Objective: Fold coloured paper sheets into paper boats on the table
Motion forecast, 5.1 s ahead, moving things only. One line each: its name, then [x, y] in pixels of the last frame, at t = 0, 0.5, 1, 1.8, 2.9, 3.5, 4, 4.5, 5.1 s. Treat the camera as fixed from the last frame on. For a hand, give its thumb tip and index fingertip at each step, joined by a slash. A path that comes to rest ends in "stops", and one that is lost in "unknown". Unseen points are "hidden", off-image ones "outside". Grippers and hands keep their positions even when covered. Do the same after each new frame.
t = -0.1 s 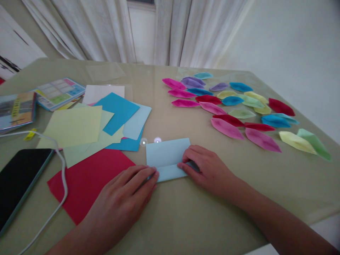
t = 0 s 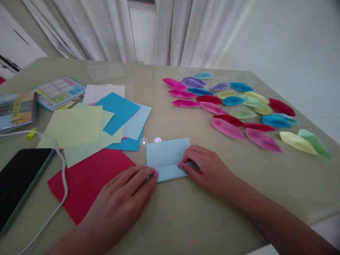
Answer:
left hand: [148, 187]/[158, 176] [149, 186]/[157, 177] [152, 188]/[156, 176] [151, 187]/[156, 178] [149, 192]/[162, 178] [153, 201]/[159, 185] [162, 201]/[167, 183] [156, 196]/[159, 185] [156, 195]/[160, 185]
right hand: [180, 164]/[185, 166] [179, 164]/[185, 165] [180, 165]/[185, 166] [179, 164]/[185, 165] [186, 159]/[193, 157] [187, 194]/[193, 187] [178, 190]/[186, 182] [188, 180]/[198, 180] [179, 194]/[184, 181]

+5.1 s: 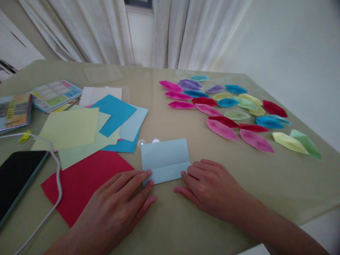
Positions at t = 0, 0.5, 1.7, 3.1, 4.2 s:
light blue folded paper sheet: [166, 161] [165, 162] [152, 171] [166, 168] [165, 170]
left hand: [150, 196]/[155, 186] [150, 195]/[155, 186] [151, 201]/[163, 191] [144, 187]/[155, 175] [138, 201]/[155, 190]
right hand: [174, 195]/[179, 182] [182, 178]/[197, 183] [172, 192]/[165, 169] [173, 170]/[177, 168] [174, 168]/[178, 169]

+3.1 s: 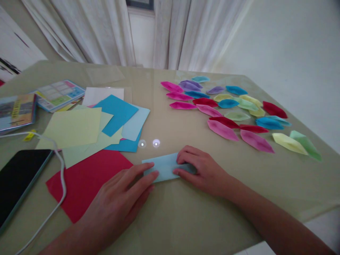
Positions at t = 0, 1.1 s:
left hand: [147, 185]/[157, 174] [140, 200]/[157, 189]

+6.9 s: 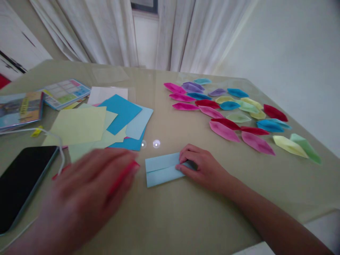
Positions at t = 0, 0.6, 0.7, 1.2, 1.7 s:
left hand: [130, 174]/[137, 162] [159, 193]/[165, 180] stops
right hand: [177, 166]/[181, 166] [180, 166]/[184, 167] [183, 164]/[187, 166] [186, 162]/[193, 164] [203, 147]/[195, 148]

